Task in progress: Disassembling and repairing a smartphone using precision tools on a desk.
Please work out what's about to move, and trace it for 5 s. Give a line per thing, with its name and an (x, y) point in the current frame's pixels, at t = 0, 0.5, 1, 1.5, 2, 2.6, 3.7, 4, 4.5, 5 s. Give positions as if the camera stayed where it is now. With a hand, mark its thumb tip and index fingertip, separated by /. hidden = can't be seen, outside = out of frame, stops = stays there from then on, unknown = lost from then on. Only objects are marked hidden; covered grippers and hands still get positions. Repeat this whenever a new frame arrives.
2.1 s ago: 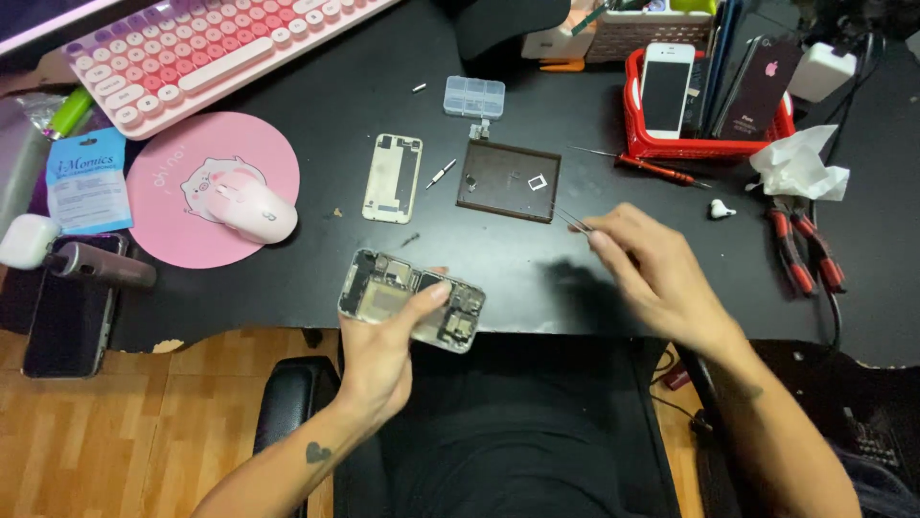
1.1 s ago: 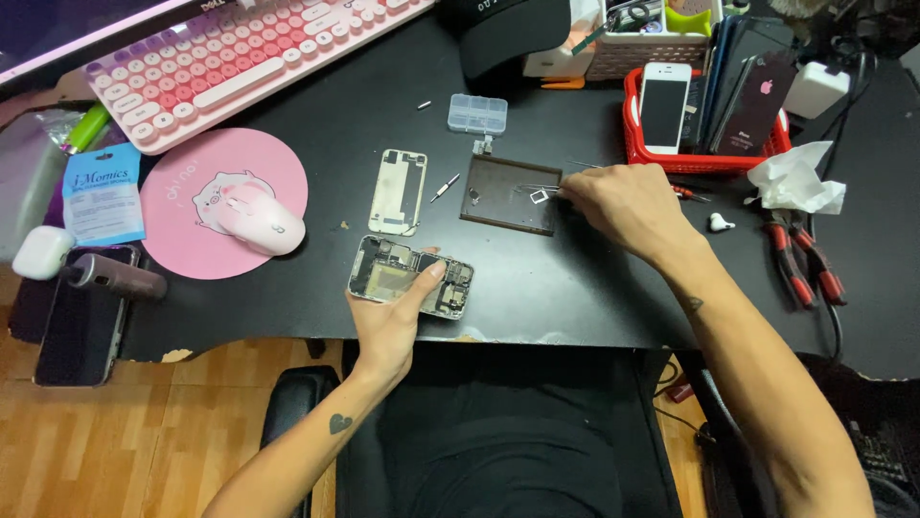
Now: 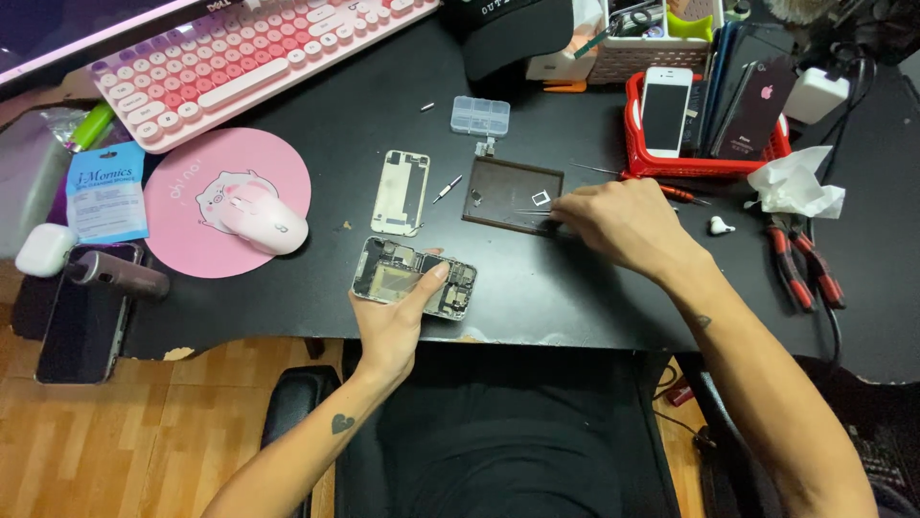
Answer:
opened smartphone chassis: (414, 279) (410, 277) (409, 278) (409, 277) (410, 277) (421, 288) (415, 286) (415, 286) (424, 293) (426, 294)
metal tweezers: (572, 213) (571, 218) (569, 220) (568, 220) (569, 217) (576, 286) (562, 296) (562, 295) (572, 305) (571, 303)
left hand: (453, 267)/(429, 250) (445, 262)/(419, 247) (446, 263)/(421, 246) (447, 264)/(422, 246) (448, 263)/(424, 246) (459, 279)/(436, 257) (454, 273)/(434, 256) (455, 273)/(432, 254) (458, 282)/(437, 263) (461, 284)/(441, 266)
right hand: (564, 216)/(570, 220) (565, 222)/(576, 229) (566, 225)/(579, 232) (571, 226)/(578, 234) (575, 223)/(574, 224) (557, 290)/(546, 288) (539, 291)/(534, 283) (545, 287)/(534, 282) (556, 299)/(547, 296) (556, 302)/(542, 295)

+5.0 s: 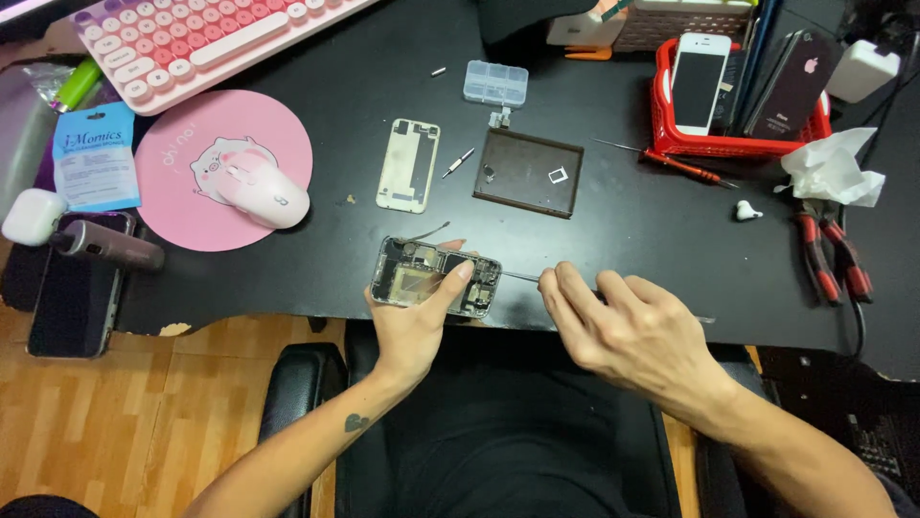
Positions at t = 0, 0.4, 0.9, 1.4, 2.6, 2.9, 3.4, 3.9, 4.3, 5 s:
opened smartphone chassis: (436, 278) (434, 277) (433, 276) (435, 278) (445, 291) (453, 307) (430, 273) (422, 256) (426, 260) (469, 313)
metal tweezers: (595, 294) (594, 294) (593, 293) (597, 296) (633, 252) (632, 244) (649, 249) stops
left hand: (473, 268)/(452, 247) (471, 264)/(450, 242) (468, 264)/(448, 242) (473, 267)/(451, 245) (479, 284)/(464, 265) (491, 303)/(479, 277) (464, 264)/(438, 238) (453, 248)/(418, 210) (459, 252)/(425, 213) (498, 309)/(488, 283)
right hand: (578, 292)/(562, 283) (579, 293)/(560, 283) (577, 292)/(557, 283) (584, 294)/(564, 285) (619, 254)/(619, 245) (616, 246)/(615, 238) (603, 502)/(619, 502) (609, 498)/(626, 516) (600, 492)/(628, 501) (610, 494)/(629, 500)

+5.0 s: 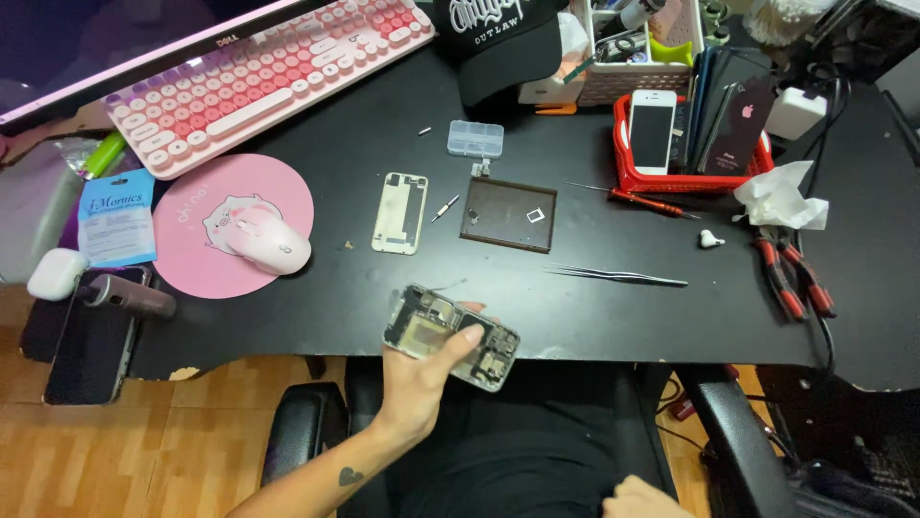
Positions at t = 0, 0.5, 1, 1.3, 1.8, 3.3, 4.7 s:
opened smartphone chassis: (451, 338) (479, 359) (489, 334) (501, 345) (490, 342) (483, 372) (482, 380)
left hand: (476, 332)/(469, 310) (506, 356)/(506, 335) (513, 330)/(511, 308) (524, 342)/(525, 324) (515, 335)/(514, 318) (511, 367)/(510, 354) (507, 373)/(506, 352)
right hand: outside (567, 415)/(545, 383) (531, 352)/(535, 354) (543, 357)/(540, 357) (534, 350)/(531, 352) (537, 388)/(524, 374) (536, 392)/(530, 383)

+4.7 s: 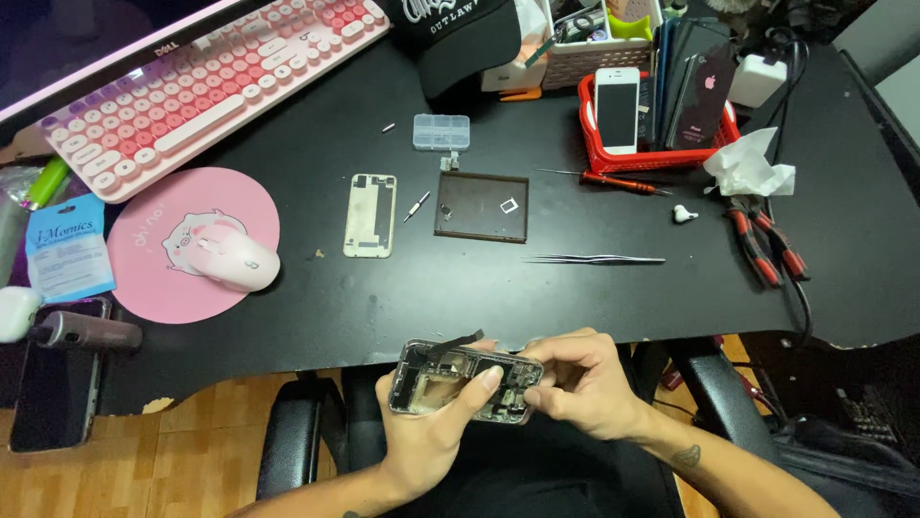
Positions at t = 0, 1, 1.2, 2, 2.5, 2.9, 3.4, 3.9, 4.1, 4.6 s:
opened smartphone chassis: (466, 383) (467, 371) (466, 366) (461, 358) (466, 362) (462, 363) (474, 340) (494, 372) (499, 354) (455, 288)
left hand: (491, 374)/(488, 352) (491, 360)/(491, 340) (490, 354)/(487, 335) (488, 346)/(484, 333) (493, 353)/(490, 334) (490, 353)/(485, 335) (473, 327)/(460, 282) (491, 358)/(495, 310) (484, 335)/(476, 315) (460, 299)/(447, 258)
right hand: (521, 389)/(515, 380) (518, 389)/(508, 377) (517, 387)/(509, 373) (505, 381)/(503, 374) (505, 384)/(506, 382) (510, 394)/(500, 377) (523, 361)/(509, 354) (507, 317)/(502, 295) (524, 287)/(511, 276) (550, 248)/(549, 249)

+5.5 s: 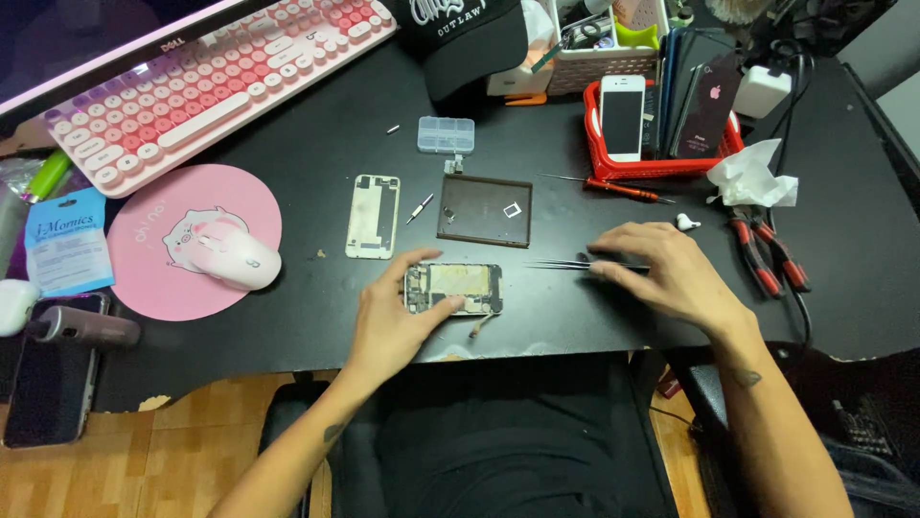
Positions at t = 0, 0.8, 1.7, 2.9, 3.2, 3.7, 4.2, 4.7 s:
small silver screwdriver bit: (420, 209) (421, 209) (539, 211) (602, 220) (604, 219) (586, 239) (442, 253) (433, 273)
left hand: (459, 310)/(435, 257) (467, 300)/(443, 268) (455, 276)/(459, 255) (520, 225)/(554, 196) (524, 221)/(552, 197) (433, 256)/(457, 233) (397, 278)/(410, 276) (417, 287)/(425, 291)
right hand: (596, 269)/(586, 251) (430, 212)/(431, 209) (528, 215)/(525, 209) (607, 222)/(604, 213) (609, 221)/(603, 214) (581, 239)/(573, 235) (445, 247)/(435, 247) (438, 264)/(426, 262)

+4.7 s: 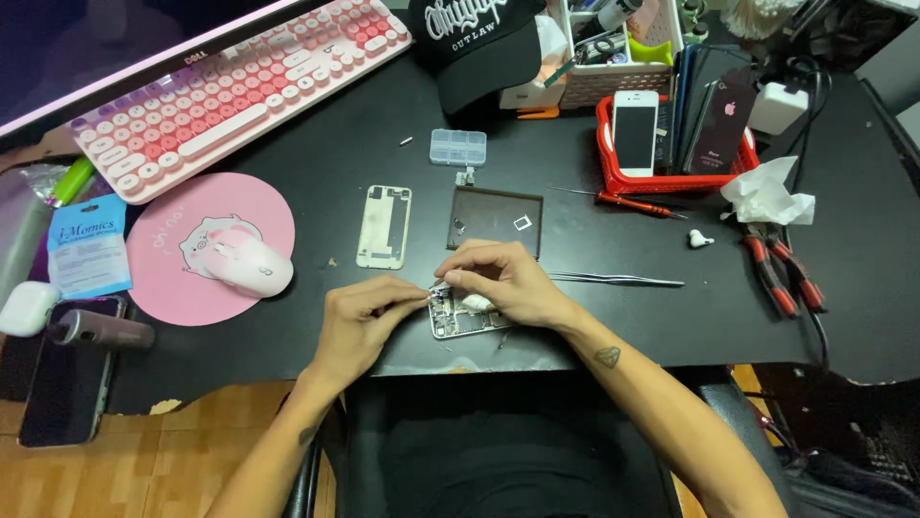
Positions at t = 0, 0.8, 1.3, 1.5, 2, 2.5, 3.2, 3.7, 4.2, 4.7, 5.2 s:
opened smartphone chassis: (471, 312) (471, 312) (471, 312) (471, 312) (471, 312) (483, 310) (496, 304) stops
metal tweezers: (612, 279) (612, 279) (612, 279) (612, 279) (612, 279) (612, 279) (610, 299) (553, 316) stops
small silver screwdriver bit: (441, 283) (441, 286) (442, 287) (443, 286) (467, 276) (483, 284) (504, 294) stops
left hand: (425, 298)/(433, 302) (423, 305)/(429, 271) (426, 302)/(425, 266) (423, 304)/(425, 266) (442, 348)/(426, 262) (474, 360)/(438, 278) (488, 356)/(437, 295) (487, 356)/(437, 322) (484, 354)/(435, 323) (482, 356)/(434, 323) (486, 354)/(442, 318)
right hand: (447, 275)/(435, 272) (445, 280)/(438, 285) (444, 278)/(438, 284) (447, 276)/(441, 283) (469, 251)/(465, 277) (487, 295)/(478, 266) (605, 304)/(596, 286) (538, 312)/(539, 314) stops

